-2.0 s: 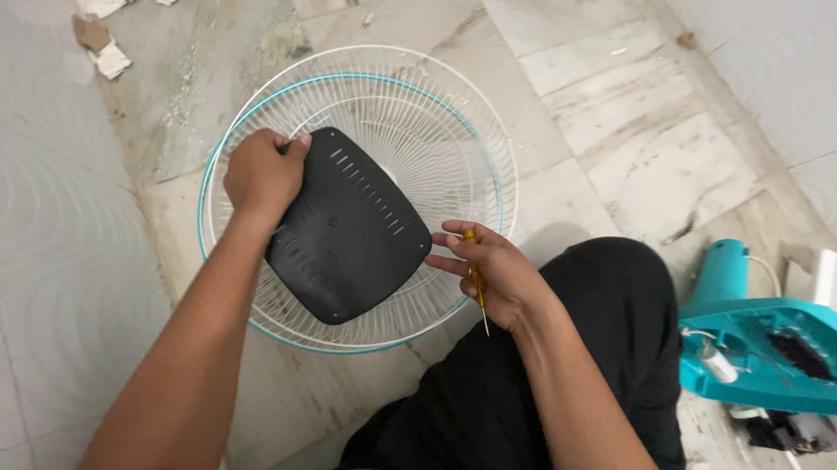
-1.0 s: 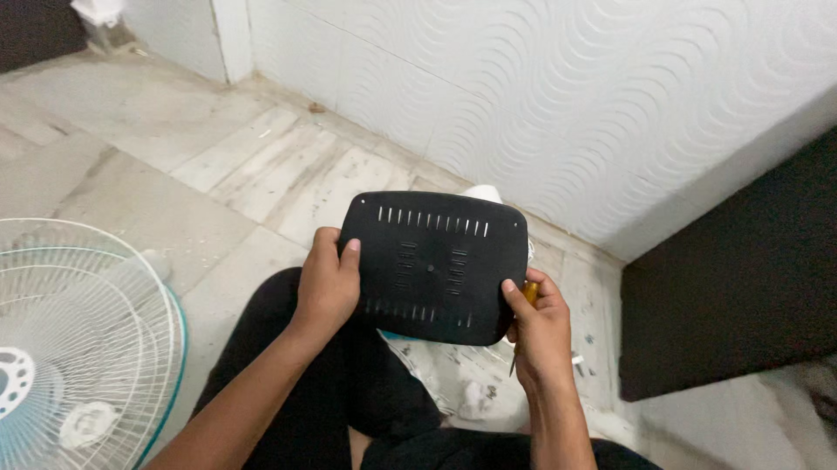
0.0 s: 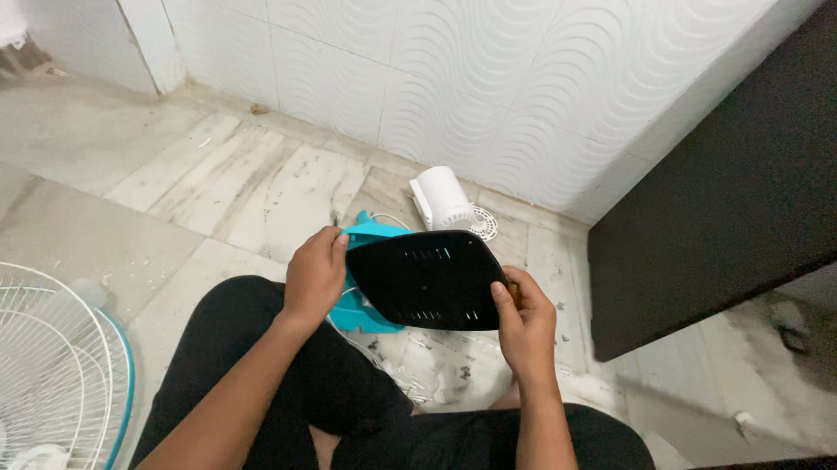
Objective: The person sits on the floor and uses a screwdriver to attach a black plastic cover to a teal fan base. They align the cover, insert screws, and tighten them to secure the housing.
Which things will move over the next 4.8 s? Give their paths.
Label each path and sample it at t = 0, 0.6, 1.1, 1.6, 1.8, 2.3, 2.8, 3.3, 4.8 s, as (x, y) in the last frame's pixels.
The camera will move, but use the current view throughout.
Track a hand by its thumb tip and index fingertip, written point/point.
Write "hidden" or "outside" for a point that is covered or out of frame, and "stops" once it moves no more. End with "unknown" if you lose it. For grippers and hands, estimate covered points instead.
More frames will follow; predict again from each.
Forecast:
black slotted plastic cover: (429, 279) (416, 254) (385, 253) (381, 257) (379, 251) (377, 257) (372, 244) (372, 248) (387, 246)
teal fan base: (366, 281) (351, 229) (368, 256) (358, 247) (353, 241) (350, 236) (355, 231) hidden (379, 242)
yellow-handled screwdriver: (511, 291) (521, 202) (446, 181) (426, 185) (429, 184) (438, 181) (447, 268) (452, 271) (468, 266)
left hand: (345, 234)/(341, 237) (347, 166)/(341, 187) (369, 179)/(358, 196) (347, 159)/(366, 166) (343, 161)/(362, 167) (340, 175)/(354, 170) (341, 174)/(348, 160) (345, 185)/(344, 158) (354, 299)/(314, 209)
right hand: (495, 285)/(492, 272) (495, 206)/(489, 189) (423, 183)/(422, 178) (408, 188)/(407, 180) (394, 177)/(399, 172) (418, 176)/(431, 168) (423, 248)/(433, 232) (431, 250)/(436, 234) (451, 243)/(450, 233)

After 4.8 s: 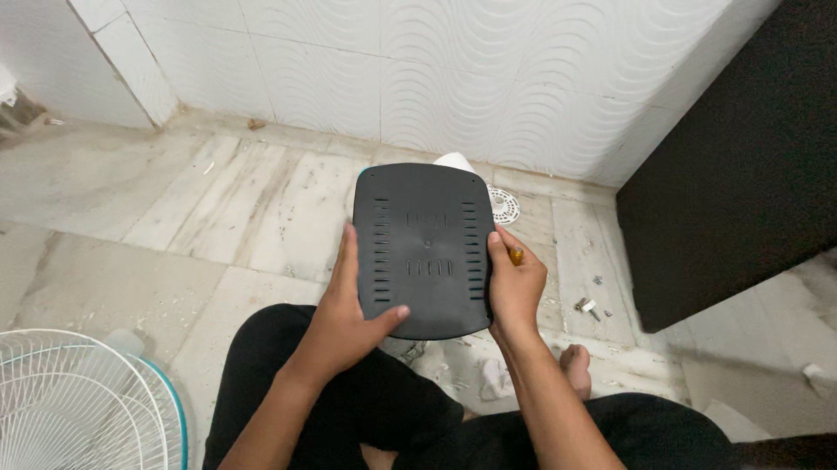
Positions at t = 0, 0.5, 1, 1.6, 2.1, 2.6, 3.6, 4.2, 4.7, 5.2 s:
black slotted plastic cover: (425, 249) (418, 249) (414, 248) (412, 249) (411, 247) (404, 243) (404, 245) (405, 250) (404, 255) (408, 259)
yellow-handled screwdriver: (515, 256) (504, 262) (499, 263) (496, 263) stops
left hand: (402, 313)/(342, 225) (407, 353)/(338, 245) (407, 349)/(333, 246) (398, 349)/(333, 248) (398, 333)/(333, 252) (379, 331)/(330, 253) (390, 342)/(323, 248) (361, 222)/(329, 193) (362, 183)/(350, 176) (429, 227)/(411, 175)
right hand: (494, 234)/(489, 223) (480, 241)/(485, 220) (472, 246)/(481, 216) (470, 246)/(480, 218) (464, 250)/(480, 218) (458, 249)/(473, 217) (462, 252)/(472, 217) (466, 255)/(476, 220) (465, 256)/(468, 225) (469, 252)/(478, 222)

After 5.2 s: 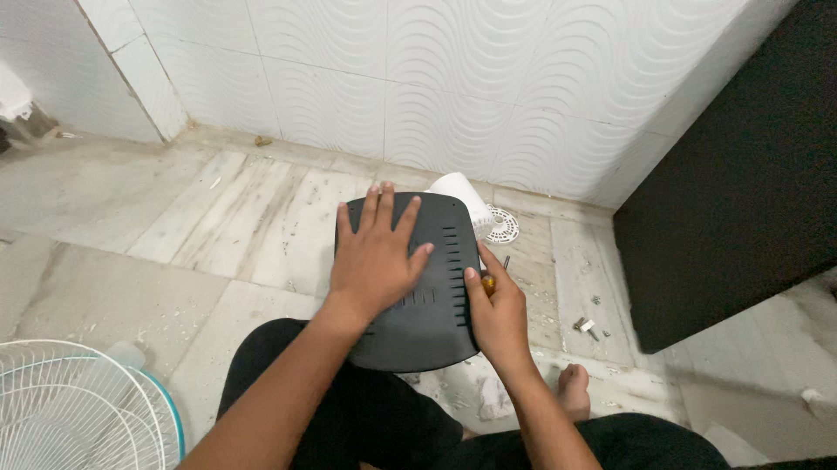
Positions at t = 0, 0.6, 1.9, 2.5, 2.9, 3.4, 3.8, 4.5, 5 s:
black slotted plastic cover: (408, 278) (396, 290) (392, 325) (419, 365) (425, 372) (423, 364) (410, 365) (426, 324) (426, 324)
teal fan base: hidden hidden (388, 321) (411, 356) (414, 364) (408, 358) (387, 361) (372, 337) (372, 337)
yellow-handled screwdriver: (488, 283) (483, 287) (469, 301) (523, 292) (525, 297) (516, 299) (513, 295) (627, 269) (610, 289)
left hand: (429, 247)/(413, 196) (451, 312)/(433, 251) (399, 265)/(362, 237) (450, 305)/(409, 292) (549, 381)/(545, 370) (535, 349)/(518, 317) (539, 311)/(529, 296) (522, 259)/(523, 254) (530, 251)/(530, 244)
right hand: (468, 272)/(477, 243) (466, 272)/(470, 253) (433, 318)/(431, 293) (487, 301)/(479, 292) (491, 308)/(487, 308) (493, 300)/(482, 301) (485, 299)/(481, 296) (603, 270)/(603, 269) (594, 295)/(598, 293)

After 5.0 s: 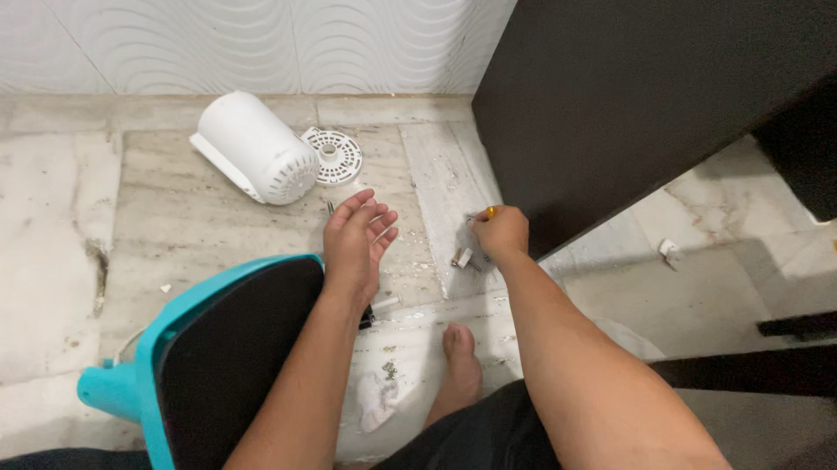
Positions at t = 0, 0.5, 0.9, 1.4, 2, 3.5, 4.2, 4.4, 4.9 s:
black slotted plastic cover: (242, 366) (242, 366) (242, 366) (242, 366) (167, 469) outside (178, 435) (197, 398) (186, 469)
teal fan base: (216, 359) (216, 359) (216, 359) (216, 359) (219, 382) (252, 352) (268, 312) (270, 300) (279, 323)
yellow-handled screwdriver: (490, 213) (477, 209) (461, 179) (407, 241) (292, 371) outside outside outside outside
left hand: (371, 205)/(371, 190) (356, 203)/(356, 191) (342, 201)/(347, 182) (336, 288)/(344, 246) outside outside outside outside outside
right hand: (473, 225)/(478, 221) (467, 222)/(473, 218) (443, 186)/(447, 187) (325, 287)/(304, 289) (250, 375)/(237, 373) outside outside outside outside

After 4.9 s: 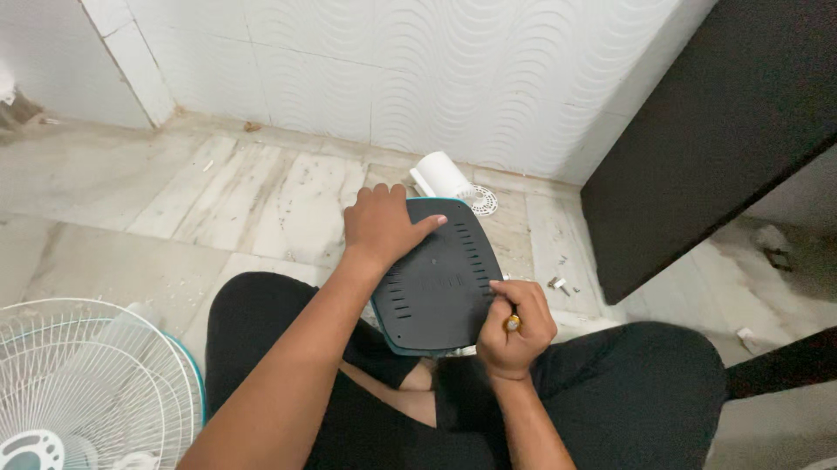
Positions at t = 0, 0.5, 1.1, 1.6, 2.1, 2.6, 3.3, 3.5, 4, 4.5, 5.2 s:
black slotted plastic cover: (434, 274) (444, 269) (438, 271) (425, 271) (433, 276) (436, 278) (445, 303) stops
teal fan base: (432, 278) (437, 276) (433, 277) (421, 278) (427, 281) (431, 283) (440, 307) stops
yellow-handled screwdriver: (513, 322) (553, 298) (556, 309) (531, 298) (521, 294) (547, 298) (510, 209) (513, 215) (470, 224) (541, 276) (540, 279)
left hand: (441, 223)/(398, 207) (441, 217)/(398, 210) (427, 205)/(385, 213) (415, 224)/(378, 213) (419, 239)/(382, 212) (421, 245)/(381, 217) (439, 260)/(405, 213) (422, 237)/(399, 200) (407, 235)/(401, 214) (390, 232)/(394, 215) (388, 207)/(402, 216)
right hand: (506, 297)/(497, 285) (539, 280)/(532, 273) (546, 285)/(543, 281) (516, 281)/(509, 276) (510, 281)/(506, 270) (520, 275)/(518, 265) (477, 204)/(477, 201) (486, 203)/(485, 203) (454, 210)/(459, 206) (523, 253)/(515, 259) (519, 257)/(507, 262)

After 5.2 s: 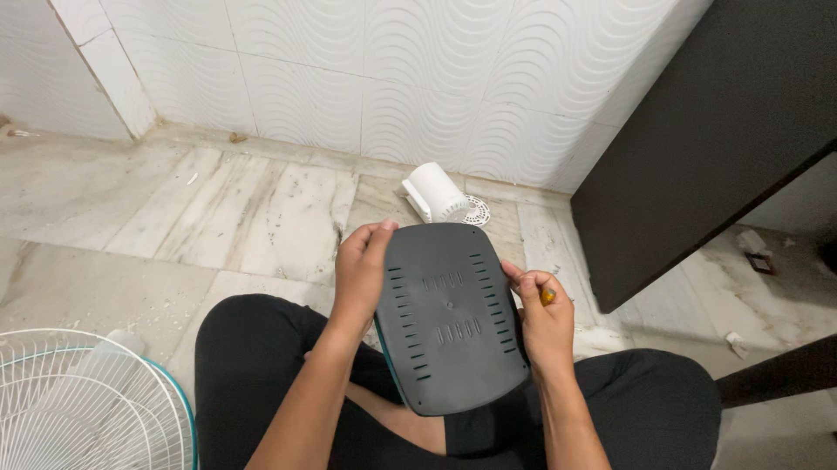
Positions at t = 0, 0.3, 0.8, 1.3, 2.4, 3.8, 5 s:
yellow-handled screwdriver: (547, 295) (545, 295) (531, 294) (410, 233) (411, 231) (417, 228) (401, 239)
left hand: (389, 226)/(402, 234) (397, 239)/(398, 232) (406, 245)/(396, 234) (404, 248)/(396, 236) (405, 246)/(399, 236) (409, 250)/(402, 239) (395, 248)/(404, 236)
right hand: (525, 273)/(512, 278) (522, 275)/(513, 277) (507, 276)/(507, 280) (403, 232)/(398, 221) (390, 244)/(389, 236) (395, 248)/(393, 244) (389, 250)/(400, 245)

